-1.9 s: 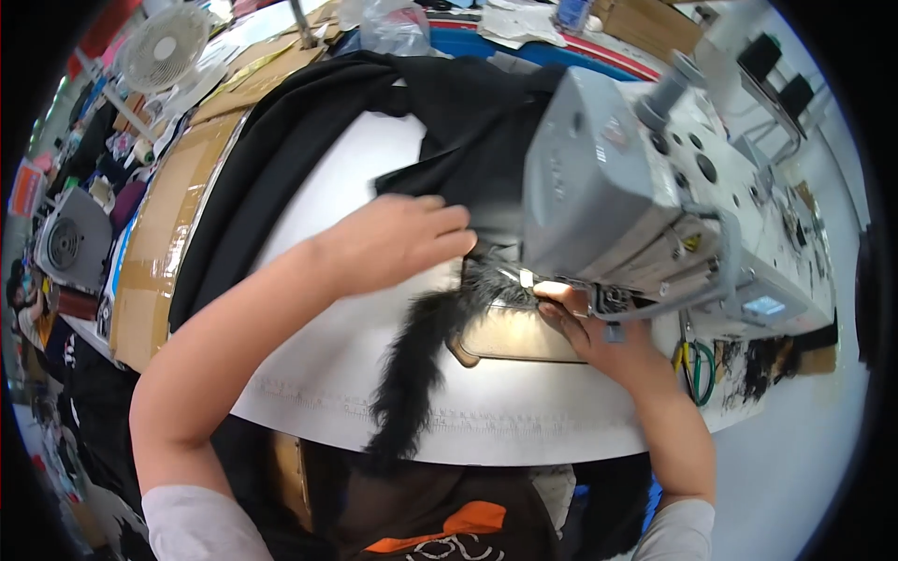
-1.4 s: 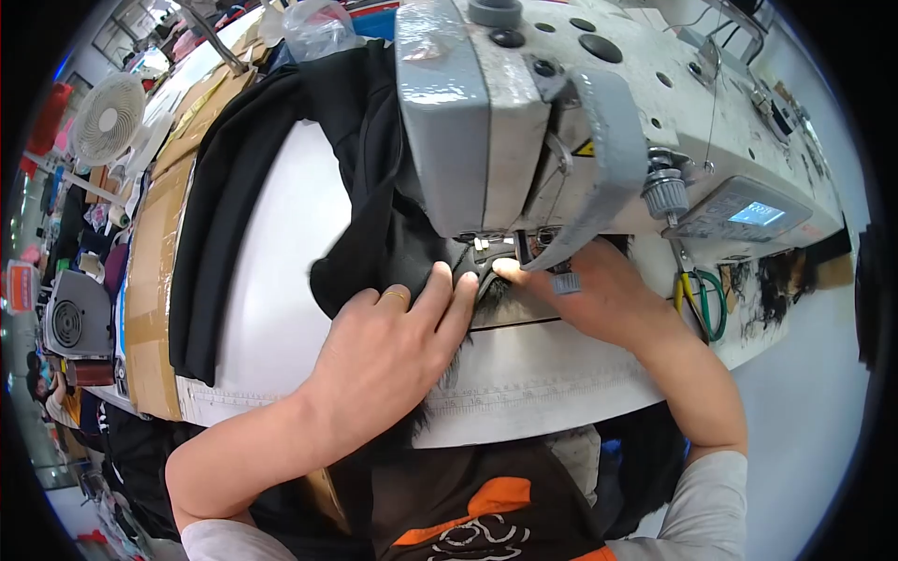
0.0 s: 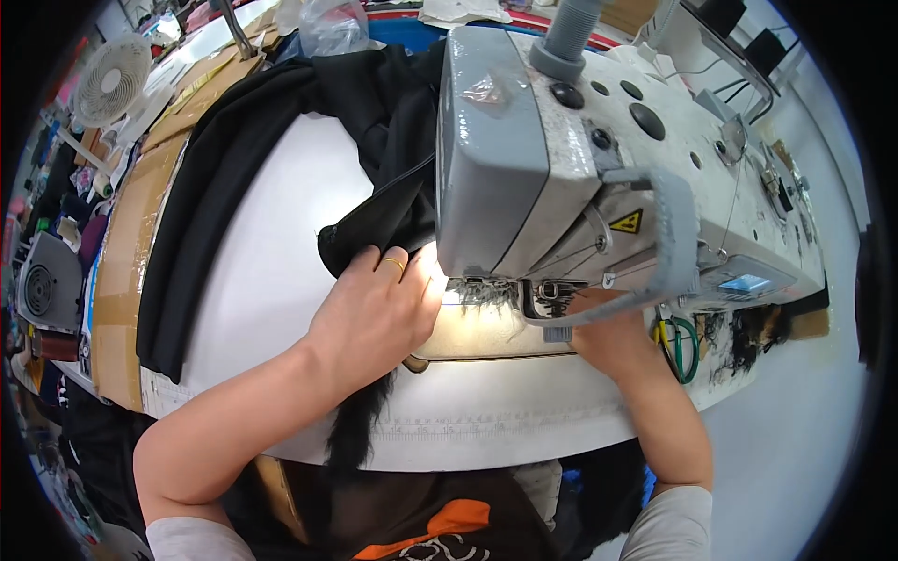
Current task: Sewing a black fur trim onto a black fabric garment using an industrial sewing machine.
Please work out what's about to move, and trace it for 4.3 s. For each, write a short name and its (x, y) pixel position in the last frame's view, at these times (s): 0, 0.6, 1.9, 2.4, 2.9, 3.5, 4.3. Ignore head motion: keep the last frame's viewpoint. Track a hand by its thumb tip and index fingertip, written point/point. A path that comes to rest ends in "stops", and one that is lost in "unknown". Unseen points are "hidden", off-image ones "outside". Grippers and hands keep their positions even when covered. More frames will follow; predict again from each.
black fabric garment: (400, 161) (403, 164) (403, 163) (389, 169) (413, 147) (417, 146) (419, 142)
black fur trim strip: (365, 400) (367, 396) (385, 413) (375, 414) (378, 400) (376, 390) (370, 381)
left hand: (403, 306)/(406, 294) (402, 306)/(401, 307) (418, 321)/(438, 287) (422, 322)/(429, 304) (418, 319)/(426, 300) (434, 302)/(437, 287) (431, 296)/(427, 290)
right hand: (560, 322)/(539, 288) (563, 316)/(553, 298) (530, 328)/(518, 304) (551, 317)/(530, 298) (556, 314)/(545, 300) (554, 312)/(551, 298) (563, 321)/(567, 304)

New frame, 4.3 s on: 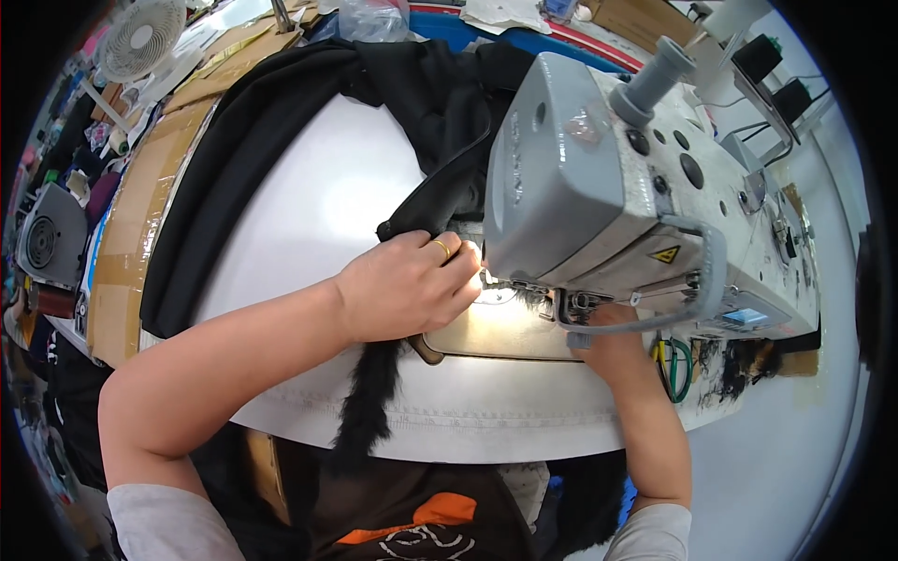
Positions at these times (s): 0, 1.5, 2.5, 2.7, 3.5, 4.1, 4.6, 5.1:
black fabric garment: (452, 140) (424, 145) (450, 137) (457, 141) (447, 142) (438, 138) (451, 137) (451, 135)
black fur trim strip: (376, 367) (387, 398) (377, 382) (381, 382) (375, 378) (375, 383) stops
left hand: (447, 291)/(445, 285) (443, 300)/(457, 284) (440, 302)/(447, 292) (440, 299)/(451, 287) (420, 289)/(435, 273) (432, 302)/(447, 290) (441, 302)/(451, 289) (440, 292)/(454, 279)
right hand: (566, 330)/(572, 314) (505, 312)/(516, 293) (546, 320)/(547, 294) (553, 327)/(559, 297) (554, 308)/(550, 296) (576, 304)/(584, 288) (592, 322)/(599, 283) (586, 313)/(587, 288)

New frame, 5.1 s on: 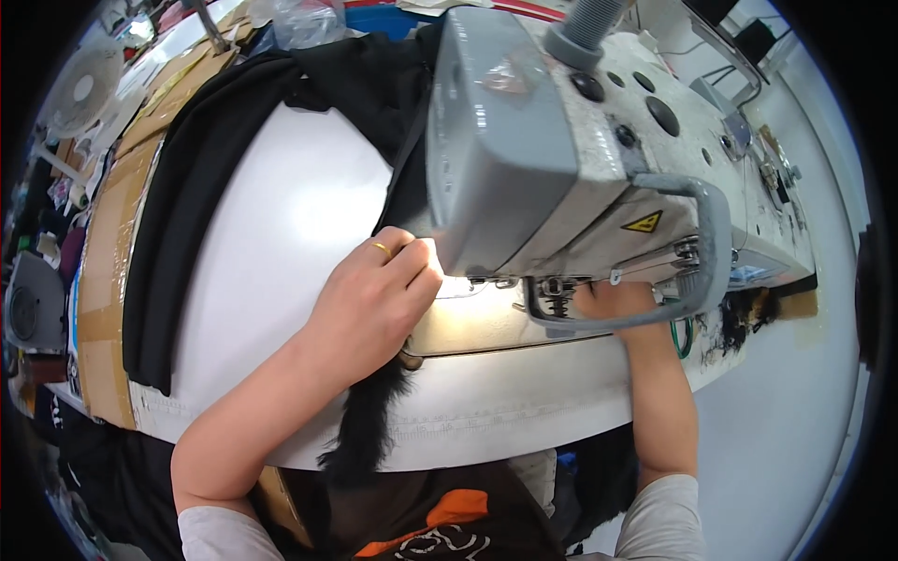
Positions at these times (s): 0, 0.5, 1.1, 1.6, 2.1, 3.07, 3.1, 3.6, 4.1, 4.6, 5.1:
black fabric garment: (400, 126) (355, 84) (252, 90) (253, 94) (351, 63) (394, 92) (395, 92) (385, 83) (386, 56) (402, 55) (394, 96)
black fur trim strip: (370, 396) (360, 405) (377, 391) (379, 390) (377, 383) (375, 377) (376, 377) (373, 378) (377, 372) (378, 385) (377, 389)
yellow and green scissors: (679, 334) (679, 334) (679, 334) (679, 334) (679, 334) (679, 334) (679, 334) (679, 334) (679, 334) (679, 334) (662, 323)
left hand: (413, 292)/(424, 277) (395, 293)/(399, 280) (395, 293)/(402, 272) (394, 295)/(417, 290) (415, 300)/(427, 290) (417, 296)/(429, 284) (417, 297)/(428, 285) (406, 300)/(426, 284) (404, 293)/(425, 284) (426, 300)/(433, 290) (408, 295)/(396, 270)
right hand: (571, 287)/(568, 261) (513, 296)/(504, 278) (524, 274)/(512, 257) (550, 263)/(544, 242) (566, 270)/(568, 239) (576, 275)/(576, 243) (577, 272)/(578, 240) (571, 289)/(582, 249) (567, 274)/(571, 234) (531, 289)/(520, 264) (656, 343)/(670, 312)

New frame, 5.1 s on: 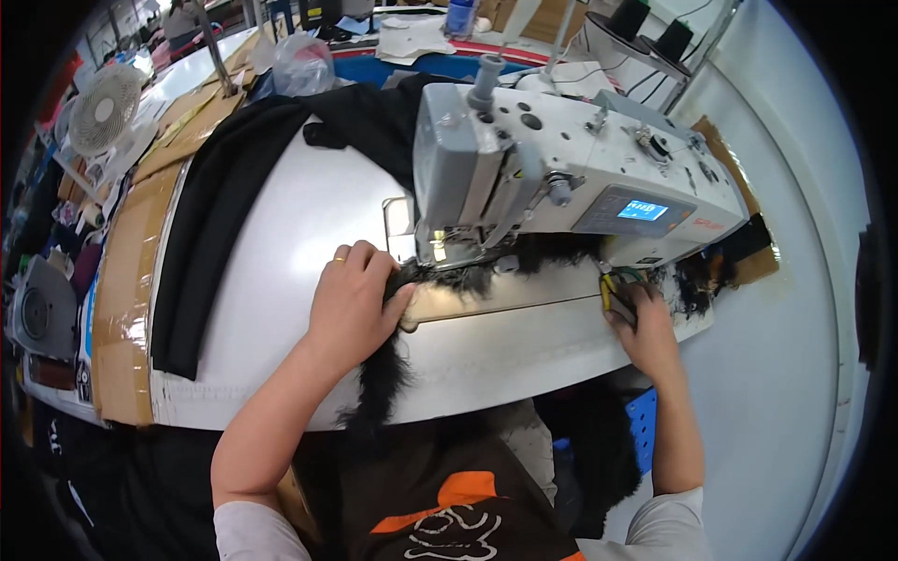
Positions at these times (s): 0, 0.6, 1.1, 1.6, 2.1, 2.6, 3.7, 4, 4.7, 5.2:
black fabric garment: (386, 129) (386, 129) (386, 129) (386, 129) (386, 129) (386, 129) (386, 129) (394, 141) (395, 156) (396, 151)
black fur trim strip: (383, 358) (382, 366) (376, 363) (363, 360) (402, 397) (616, 360) (685, 294) stops
yellow and green scissors: (616, 292) (615, 345) (470, 336) (466, 329) (593, 326) (616, 296) stops
left hand: (402, 286)/(392, 266) (406, 281)/(398, 276) (404, 287)/(396, 284) (393, 283)/(383, 279) (433, 334)/(430, 329) (638, 316)/(623, 293) (383, 260)/(394, 248) (402, 265)/(423, 253) (410, 280)/(419, 268) (409, 285)/(418, 268)
right hand: (617, 313)/(624, 284) (612, 378)/(614, 332) (471, 337)/(469, 351) (452, 338)/(454, 342) (592, 337)/(602, 325) (659, 328)/(643, 354) (647, 309)/(652, 302) (473, 307)/(461, 276) (416, 302)/(443, 296) (433, 303)/(442, 296)

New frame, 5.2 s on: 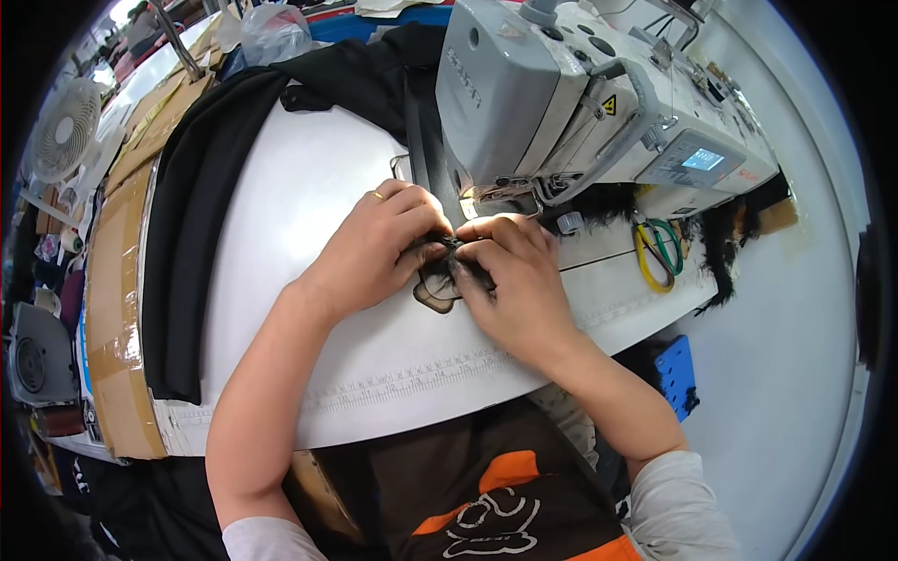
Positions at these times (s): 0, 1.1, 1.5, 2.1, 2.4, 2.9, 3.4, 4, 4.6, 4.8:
black fabric garment: (400, 95) (377, 90) (379, 88) (331, 69) (270, 73) (285, 75) (329, 69) (356, 79) (357, 76) (343, 72)
left hand: (429, 253)/(439, 232) (426, 262)/(442, 242) (435, 262)/(456, 240) (437, 265)/(451, 244) (425, 265)/(446, 246) (429, 270)/(445, 247) (431, 265)/(450, 238) (431, 264)/(447, 241) (431, 271)/(446, 247) (434, 263)/(449, 238)
right hand: (461, 272)/(470, 262) (481, 256)/(468, 242) (496, 266)/(481, 242) (494, 258)/(483, 244) (482, 271)/(485, 256) (490, 279)/(487, 268) (502, 255)/(484, 238) (503, 261)/(470, 228) (502, 257)/(494, 245) (506, 257)/(497, 246)

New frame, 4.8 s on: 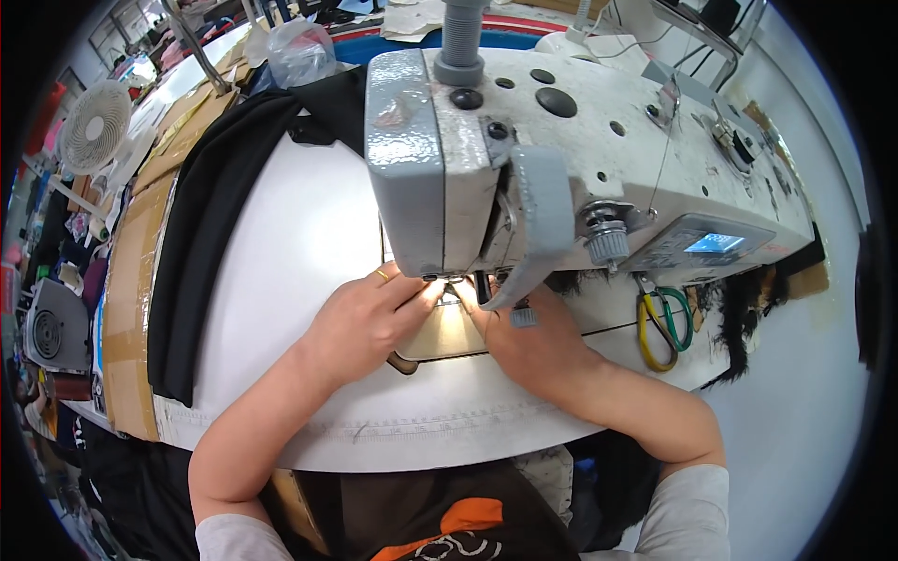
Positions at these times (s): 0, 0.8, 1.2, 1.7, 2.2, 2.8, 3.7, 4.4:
black fabric garment: (342, 109) (372, 123) (372, 124) (371, 126) (365, 126) (364, 126) (270, 108) (292, 108)
right hand: (488, 319)/(482, 305) (509, 316)/(477, 294) (516, 317)/(483, 285) (509, 312)/(474, 273) (475, 316)/(471, 292) (464, 314)/(463, 295) (468, 325)/(466, 302) (467, 318)/(456, 302)

